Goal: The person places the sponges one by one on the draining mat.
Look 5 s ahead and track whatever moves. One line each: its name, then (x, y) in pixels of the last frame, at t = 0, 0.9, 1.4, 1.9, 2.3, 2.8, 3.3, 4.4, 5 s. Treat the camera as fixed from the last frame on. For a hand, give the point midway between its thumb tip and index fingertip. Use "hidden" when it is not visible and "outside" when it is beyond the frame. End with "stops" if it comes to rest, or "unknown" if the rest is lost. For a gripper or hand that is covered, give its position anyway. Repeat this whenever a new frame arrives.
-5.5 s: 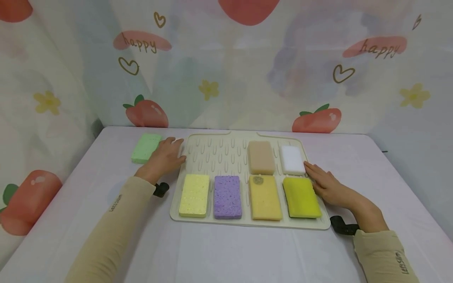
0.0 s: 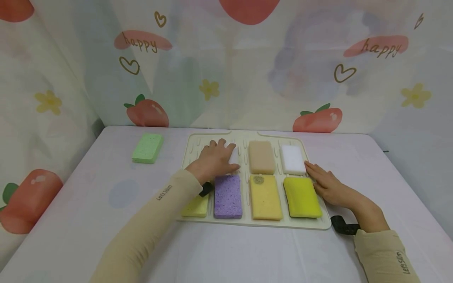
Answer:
light green sponge: (148, 148) (148, 148) (148, 148) (148, 148) (148, 147) (148, 147) (150, 145) (187, 148) hidden
left hand: (245, 156) (209, 147) (177, 144) (166, 145) (164, 148) (164, 149) (166, 147) (204, 149) unknown

